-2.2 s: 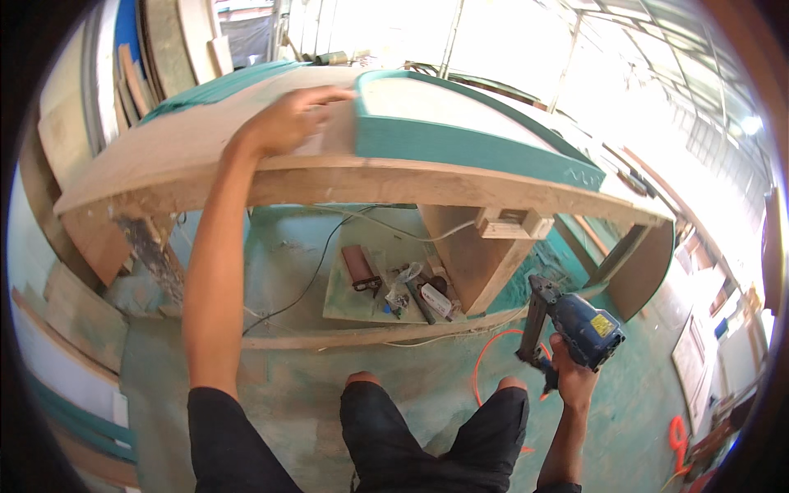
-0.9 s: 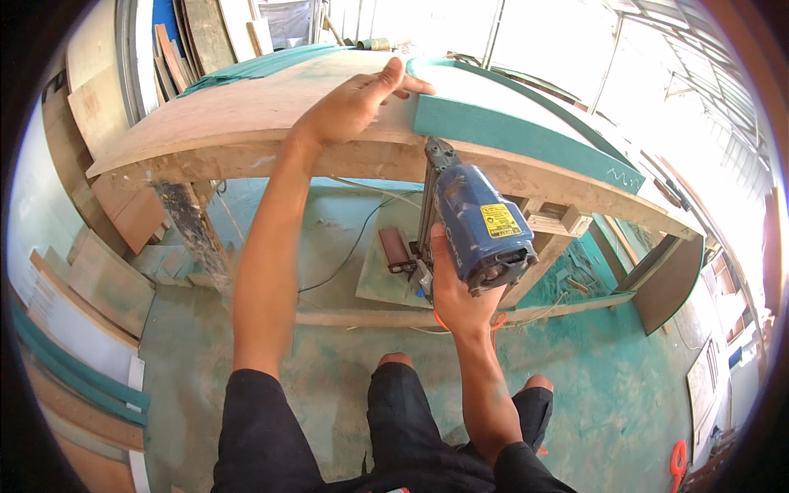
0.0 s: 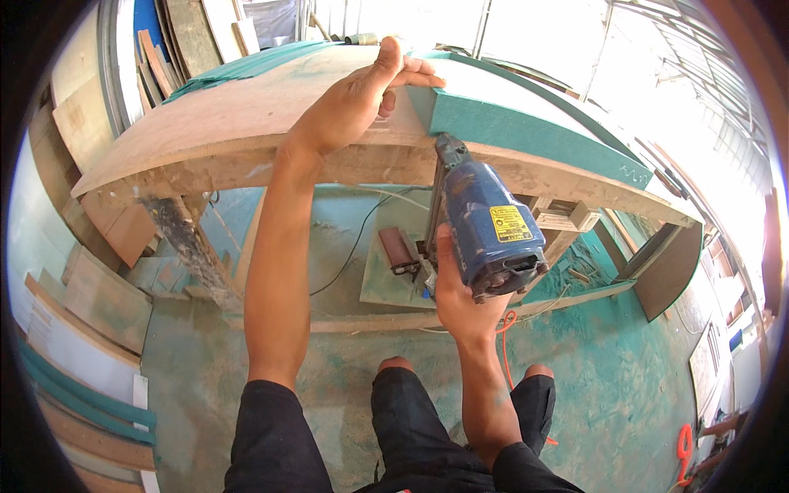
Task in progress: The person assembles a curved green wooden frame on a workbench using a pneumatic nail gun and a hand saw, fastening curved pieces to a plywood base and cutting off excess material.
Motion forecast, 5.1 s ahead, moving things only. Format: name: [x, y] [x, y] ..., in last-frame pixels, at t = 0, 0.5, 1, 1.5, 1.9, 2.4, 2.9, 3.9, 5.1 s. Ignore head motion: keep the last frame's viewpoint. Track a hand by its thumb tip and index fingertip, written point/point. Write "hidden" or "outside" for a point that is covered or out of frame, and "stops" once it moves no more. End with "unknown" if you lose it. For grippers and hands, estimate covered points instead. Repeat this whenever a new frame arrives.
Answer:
blue pneumatic nail gun: [485, 224] [488, 227] [475, 230] [512, 226] [497, 232] [498, 322] [563, 322] [586, 330] [560, 386]
left hand: [394, 41]/[435, 87] [395, 42]/[432, 82] [396, 41]/[433, 83] [398, 43]/[431, 81] [397, 35]/[430, 77] [412, 58]/[411, 72] [582, 123]/[572, 105] [533, 103]/[508, 100] [675, 205]/[668, 203]
right hand: [432, 242]/[455, 224] [436, 241]/[456, 225] [430, 252]/[445, 240] [466, 242]/[482, 226] [453, 244]/[470, 231] [494, 343]/[500, 330] [554, 330]/[555, 328] [574, 334]/[578, 330] [571, 383]/[562, 385]

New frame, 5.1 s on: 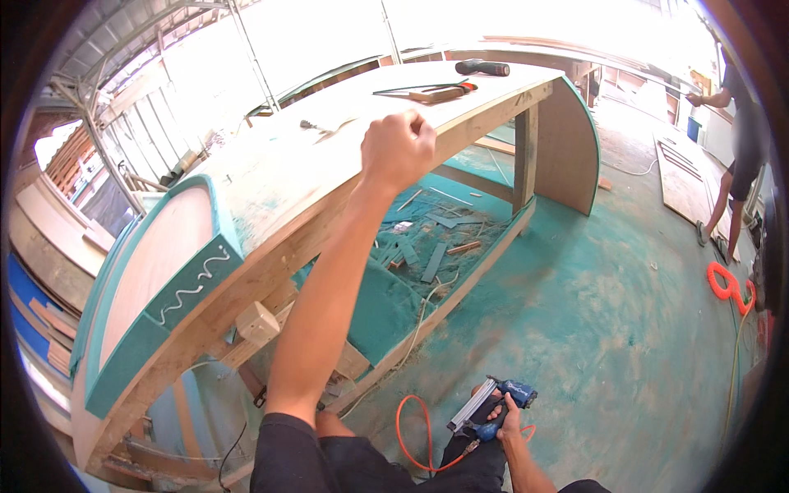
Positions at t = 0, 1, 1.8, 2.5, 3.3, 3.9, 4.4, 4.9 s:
blue pneumatic nail gun: [496, 404] [491, 408] [495, 404] [497, 400] [468, 331] [463, 328] [477, 328] [460, 361]
short green wooden strip: hidden hidden [334, 75] [194, 169] [344, 353] [388, 342] [371, 333] [244, 237]
left hand: [430, 128]/[425, 134] [456, 88]/[452, 79] [310, 62]/[285, 50] [107, 297]/[100, 291] [262, 392]/[257, 389] [332, 384]/[301, 356] [366, 360]/[338, 311] [267, 253]/[239, 208]
right hand: [509, 392]/[499, 401] [501, 399]/[490, 401] [506, 393]/[496, 396] [509, 384]/[499, 391] [477, 312]/[458, 300] [458, 300]/[452, 299] [472, 314]/[463, 304] [450, 355]/[448, 341]

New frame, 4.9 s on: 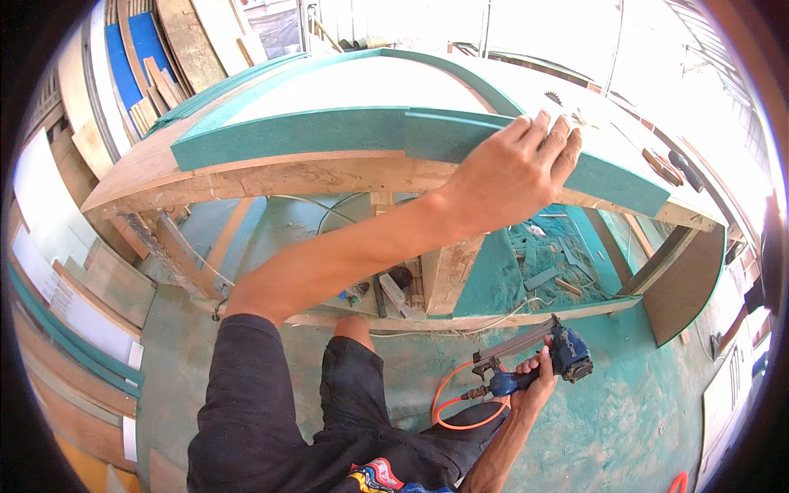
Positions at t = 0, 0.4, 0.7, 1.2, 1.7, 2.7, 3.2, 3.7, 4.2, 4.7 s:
blue pneumatic nail gun: [547, 359] [548, 358] [547, 360] [546, 363] [549, 368] [552, 333] [572, 282] [567, 248] stops
short green wooden strip: [549, 150] [539, 146] [539, 144] [536, 140] [549, 148] [543, 145] [538, 144] stops
left hand: [549, 175]/[572, 133] [538, 158]/[562, 127] [540, 155]/[563, 124] [539, 164]/[553, 123] [513, 159]/[543, 122] [495, 155]/[533, 128] [498, 155]/[533, 126] [503, 157]/[530, 126] [498, 159]/[528, 129] [494, 157]/[525, 126]
right hand: [547, 349]/[549, 338] [545, 348]/[545, 336] [545, 351]/[546, 339] [542, 353]/[545, 340] [539, 360]/[543, 345] [520, 338]/[529, 336] [526, 284]/[548, 273] [528, 245]/[551, 235] [525, 243]/[544, 235] [524, 244]/[540, 236]

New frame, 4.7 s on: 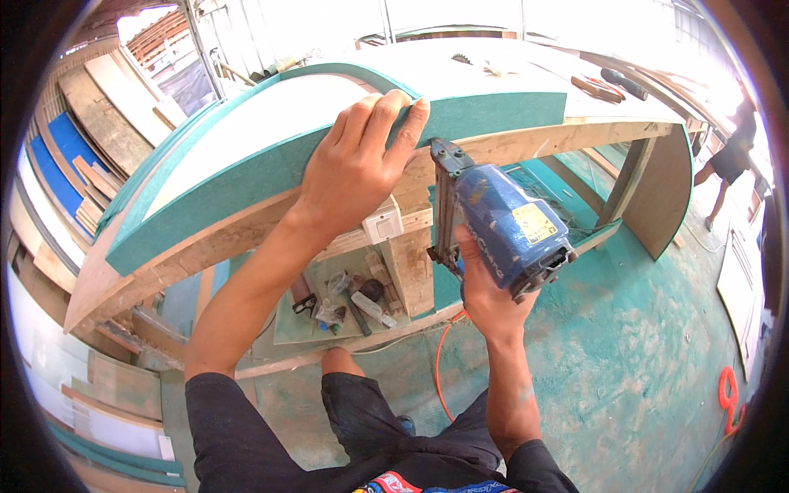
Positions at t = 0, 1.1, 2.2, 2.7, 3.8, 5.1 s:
blue pneumatic nail gun: [502, 223] [540, 279] [452, 244] [453, 244] [395, 263] [412, 253]
short green wooden strip: [439, 118] [443, 119] [427, 121] stops
left hand: [399, 151]/[418, 106] [337, 173]/[358, 136] [320, 177]/[326, 148] [320, 177]/[325, 147] [283, 151]/[288, 140] [301, 174]/[282, 146]
right hand: [457, 237]/[474, 220] [500, 288]/[513, 276] [415, 271]/[427, 249] [414, 271]/[427, 253] [368, 296]/[368, 277] [372, 279]/[384, 264]

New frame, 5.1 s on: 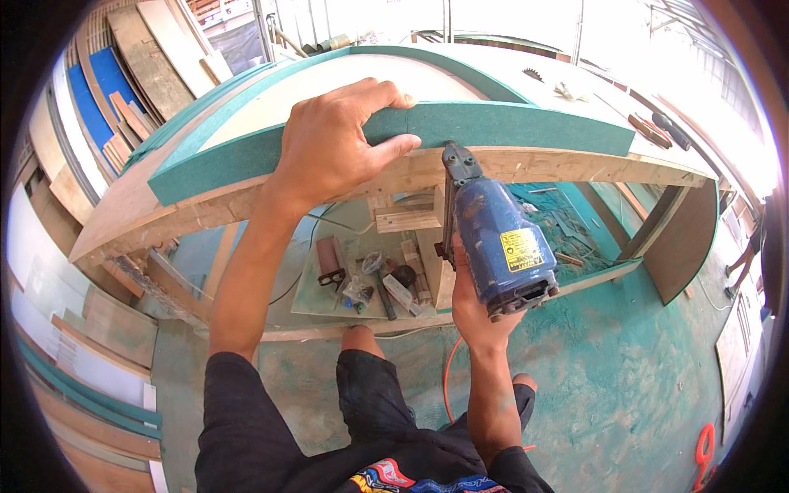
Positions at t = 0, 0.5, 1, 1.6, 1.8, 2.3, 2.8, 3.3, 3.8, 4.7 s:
blue pneumatic nail gun: [496, 239] [498, 240] [496, 239] [488, 241] [488, 240] [513, 251] [503, 291] [474, 332] [476, 364] [481, 379]
left hand: [410, 139]/[397, 108] [402, 125]/[397, 106] [408, 137]/[398, 104] [401, 112]/[397, 105] [402, 113]/[396, 109] [405, 114]/[396, 108] [408, 129]/[396, 105] [405, 123]/[396, 105] [393, 100]/[388, 99] [418, 115]/[383, 111]
right hand: [452, 256]/[467, 244] [453, 258]/[470, 244] [454, 257]/[470, 243] [450, 261]/[459, 245] [450, 264]/[458, 249] [460, 277]/[483, 264] [469, 298]/[485, 286] [458, 336]/[463, 333] [466, 362]/[468, 366] [485, 374]/[481, 380]

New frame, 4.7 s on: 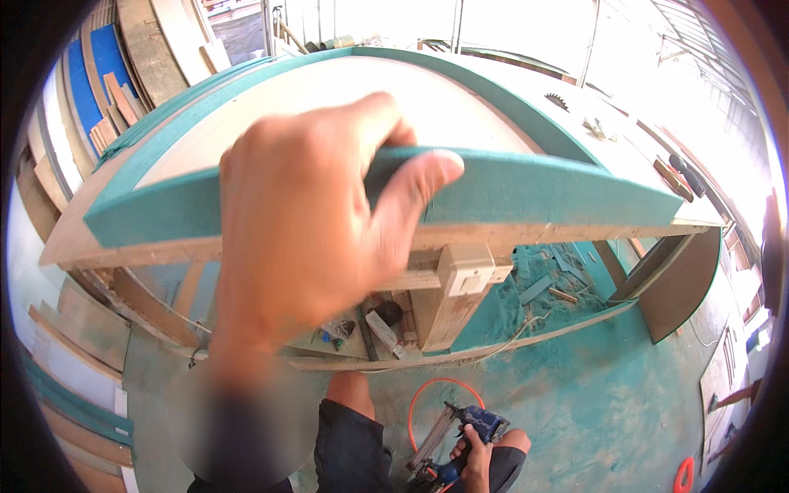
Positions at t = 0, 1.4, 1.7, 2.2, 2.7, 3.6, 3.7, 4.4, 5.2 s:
blue pneumatic nail gun: [466, 435] hidden [752, 177] [698, 188] [670, 199] [688, 179] stops
hand saw with wooden handle: [659, 172] [659, 172] [659, 172] [659, 172] [659, 172] [642, 165] [643, 166] [698, 116] [708, 300]
left hand: [443, 170]/[388, 154] [441, 249]/[399, 257] [570, 281]/[523, 227] [552, 303]/[504, 238] [533, 305]/[475, 191] [519, 292]/[488, 167] [520, 288]/[489, 165] [290, 356]/[235, 258] [421, 187]/[378, 157]

